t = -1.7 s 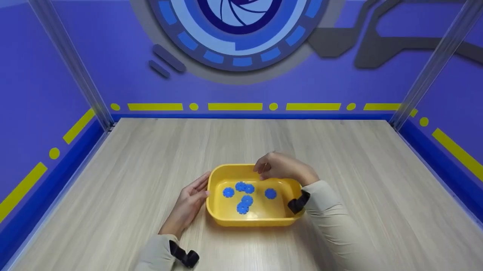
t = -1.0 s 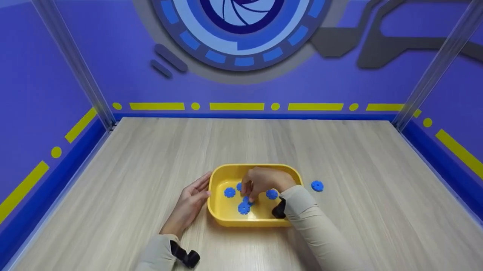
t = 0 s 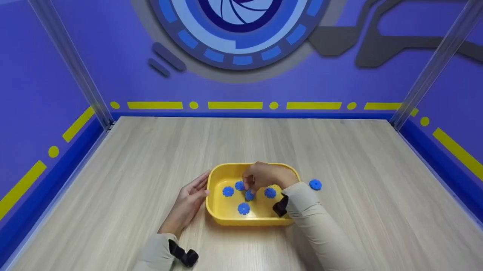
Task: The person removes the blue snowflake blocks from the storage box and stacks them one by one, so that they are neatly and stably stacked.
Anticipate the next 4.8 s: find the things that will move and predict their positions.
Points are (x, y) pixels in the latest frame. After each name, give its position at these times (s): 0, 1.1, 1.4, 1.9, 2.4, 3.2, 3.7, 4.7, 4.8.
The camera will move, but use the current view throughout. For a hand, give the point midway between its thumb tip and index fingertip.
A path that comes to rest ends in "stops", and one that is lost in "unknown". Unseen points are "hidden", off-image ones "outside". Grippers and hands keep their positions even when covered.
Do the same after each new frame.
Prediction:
blue snowflake block: (249, 196) (273, 177) (281, 174) (294, 171) (304, 172) (313, 180) (315, 183) stops
right hand: (253, 195) (276, 177) (285, 173) (300, 172) (310, 173) (319, 179) (321, 181) (320, 176) (318, 175)

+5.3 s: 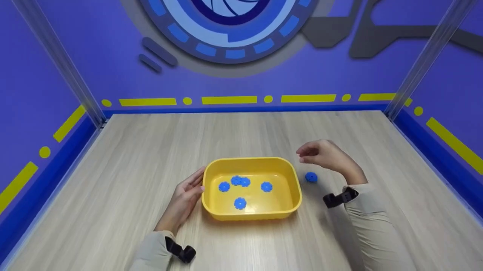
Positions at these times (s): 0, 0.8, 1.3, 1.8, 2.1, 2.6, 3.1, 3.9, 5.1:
blue snowflake block: (245, 182) (245, 182) (245, 182) (244, 183) (243, 184) (242, 185) (242, 187) (244, 192) (254, 185)
right hand: (301, 160) (260, 170) (247, 180) (245, 185) (246, 187) (246, 188) (244, 188) (249, 194) (258, 185)

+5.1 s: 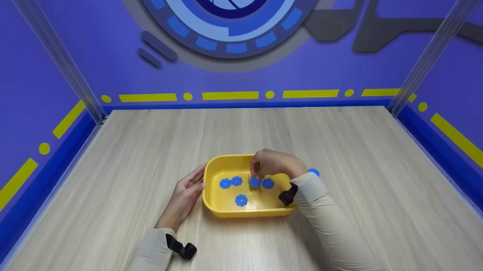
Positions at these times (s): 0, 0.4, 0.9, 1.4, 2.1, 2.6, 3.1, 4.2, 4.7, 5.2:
blue snowflake block: (255, 181) (261, 174) (270, 166) (285, 161) (302, 162) (310, 168) (313, 171) stops
right hand: (259, 181) (265, 174) (275, 166) (289, 162) (308, 163) (316, 169) (320, 170) (321, 171) (316, 162) (297, 156)

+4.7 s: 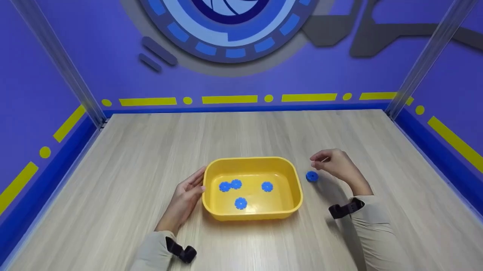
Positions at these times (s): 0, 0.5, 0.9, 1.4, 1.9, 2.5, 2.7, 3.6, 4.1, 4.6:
blue snowflake block: (235, 184) (235, 184) (235, 184) (235, 184) (235, 184) (238, 187) (238, 188) (245, 186) (252, 180) (261, 175)
right hand: (315, 165) (296, 159) (276, 160) (256, 171) (241, 181) (239, 189) (241, 190) (247, 187) (255, 180) (265, 175)

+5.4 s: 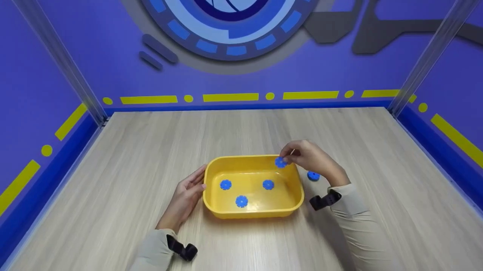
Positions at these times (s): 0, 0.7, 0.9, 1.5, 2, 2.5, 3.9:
blue snowflake block: (281, 162) (300, 159) (304, 162) (311, 170) stops
right hand: (285, 162) (306, 159) (309, 162) (317, 169) (320, 171) (319, 171) (277, 165)

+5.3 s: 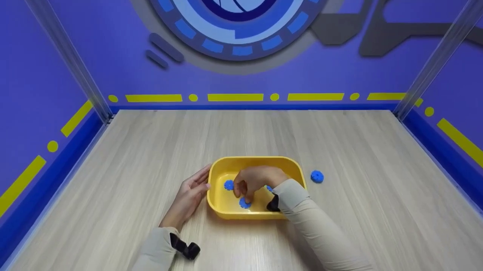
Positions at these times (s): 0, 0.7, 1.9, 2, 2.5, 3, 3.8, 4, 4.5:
blue snowflake block: (244, 202) (245, 195) (254, 184) (256, 181) (267, 174) (281, 168) (306, 166) (308, 168) (315, 172)
right hand: (245, 203) (247, 195) (256, 184) (258, 182) (271, 174) (285, 168) (312, 167) (314, 169) (320, 172)

